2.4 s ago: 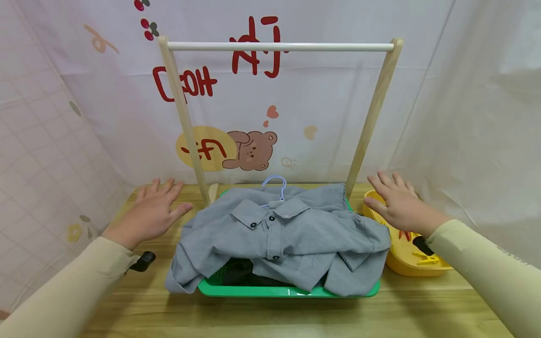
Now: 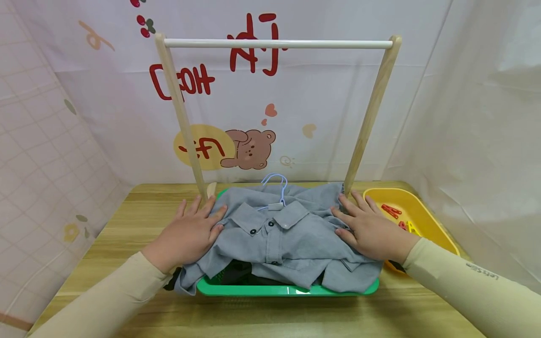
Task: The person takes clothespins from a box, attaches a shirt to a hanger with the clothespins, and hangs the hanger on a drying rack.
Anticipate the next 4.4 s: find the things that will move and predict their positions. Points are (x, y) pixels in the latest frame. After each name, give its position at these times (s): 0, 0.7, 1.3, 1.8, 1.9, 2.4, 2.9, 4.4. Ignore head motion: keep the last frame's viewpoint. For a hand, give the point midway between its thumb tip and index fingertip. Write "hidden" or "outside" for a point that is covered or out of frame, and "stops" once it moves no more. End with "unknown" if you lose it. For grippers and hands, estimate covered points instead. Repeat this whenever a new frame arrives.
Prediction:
gray collared shirt: (281, 244) (280, 243) (281, 240) (282, 235) (281, 234) (283, 232) (283, 235) (284, 236)
light blue hanger: (282, 199) (283, 197) (286, 182) (289, 169) (290, 166) (291, 163) (289, 167) (287, 172)
left hand: (224, 219) (223, 217) (221, 208) (221, 198) (222, 196) (223, 184) (221, 188) (219, 191)
right hand: (335, 222) (337, 220) (342, 210) (349, 196) (350, 194) (353, 188) (353, 190) (391, 178)

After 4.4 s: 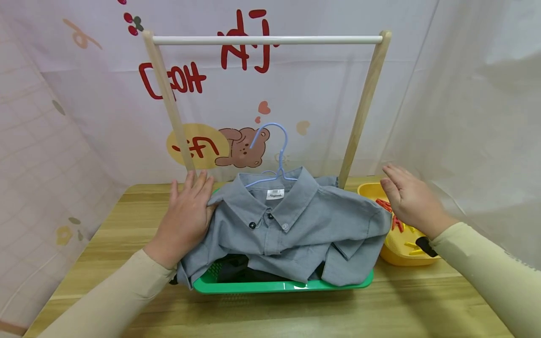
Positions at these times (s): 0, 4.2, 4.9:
right hand: (384, 173) (381, 216) (367, 176)

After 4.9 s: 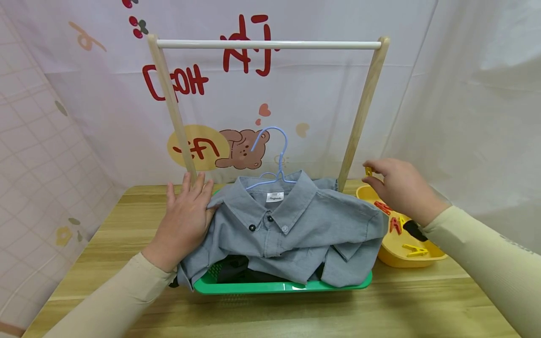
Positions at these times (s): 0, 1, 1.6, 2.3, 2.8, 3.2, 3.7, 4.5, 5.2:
light blue hanger: (281, 172) (281, 171) (284, 156) (284, 170) stops
yellow clothespin: (369, 172) (295, 184) (235, 191) (214, 198) (216, 200) stops
right hand: (365, 176) (296, 186) (233, 195) (211, 202) (215, 206) (215, 205) (222, 203) (313, 181) (376, 171)

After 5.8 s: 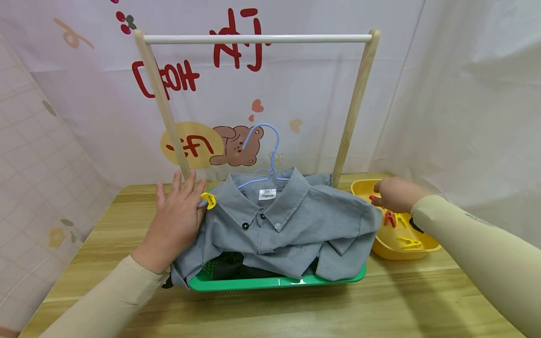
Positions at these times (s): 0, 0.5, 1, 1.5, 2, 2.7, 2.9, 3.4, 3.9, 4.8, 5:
yellow clothespin: hidden hidden hidden hidden hidden hidden hidden (366, 176) (348, 176) (337, 189) (335, 194)
right hand: (378, 203) (373, 214) (365, 216) stops

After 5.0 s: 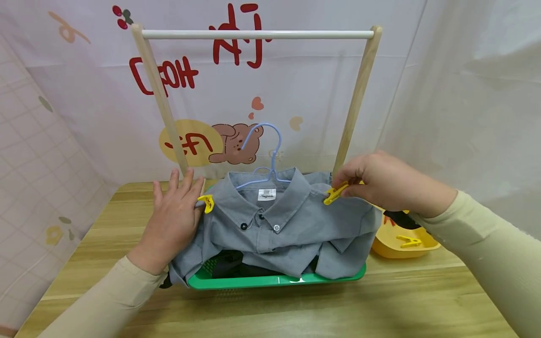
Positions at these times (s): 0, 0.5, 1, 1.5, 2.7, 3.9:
left hand: (201, 191) (201, 192) (202, 191) (209, 195) (213, 206) (210, 205)

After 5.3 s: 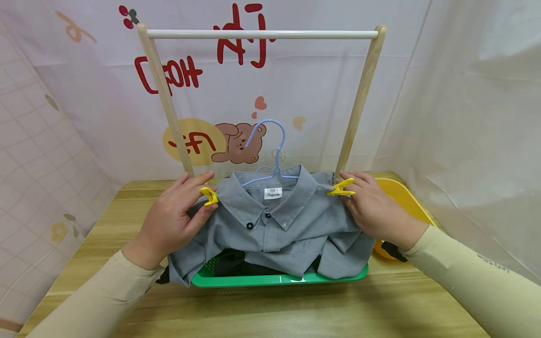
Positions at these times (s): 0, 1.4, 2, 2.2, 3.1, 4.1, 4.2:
gray collared shirt: (275, 231) (276, 229) (280, 227) (282, 226) (304, 214) (337, 206) (339, 205)
light blue hanger: (277, 166) (282, 162) (293, 158) (296, 157) (332, 142) (384, 131) (386, 130)
yellow clothespin: (210, 196) (215, 192) (228, 186) (231, 185) (270, 163) (329, 143) (332, 143)
yellow clothespin: (341, 189) (344, 185) (353, 182) (356, 182) (388, 172) (431, 165) (434, 165)
left hand: (214, 203) (205, 188) (190, 184) (185, 184) (184, 192) (189, 203) (192, 206)
right hand: (340, 196) (343, 194) (349, 190) (353, 190) (383, 178) (427, 170) (430, 169)

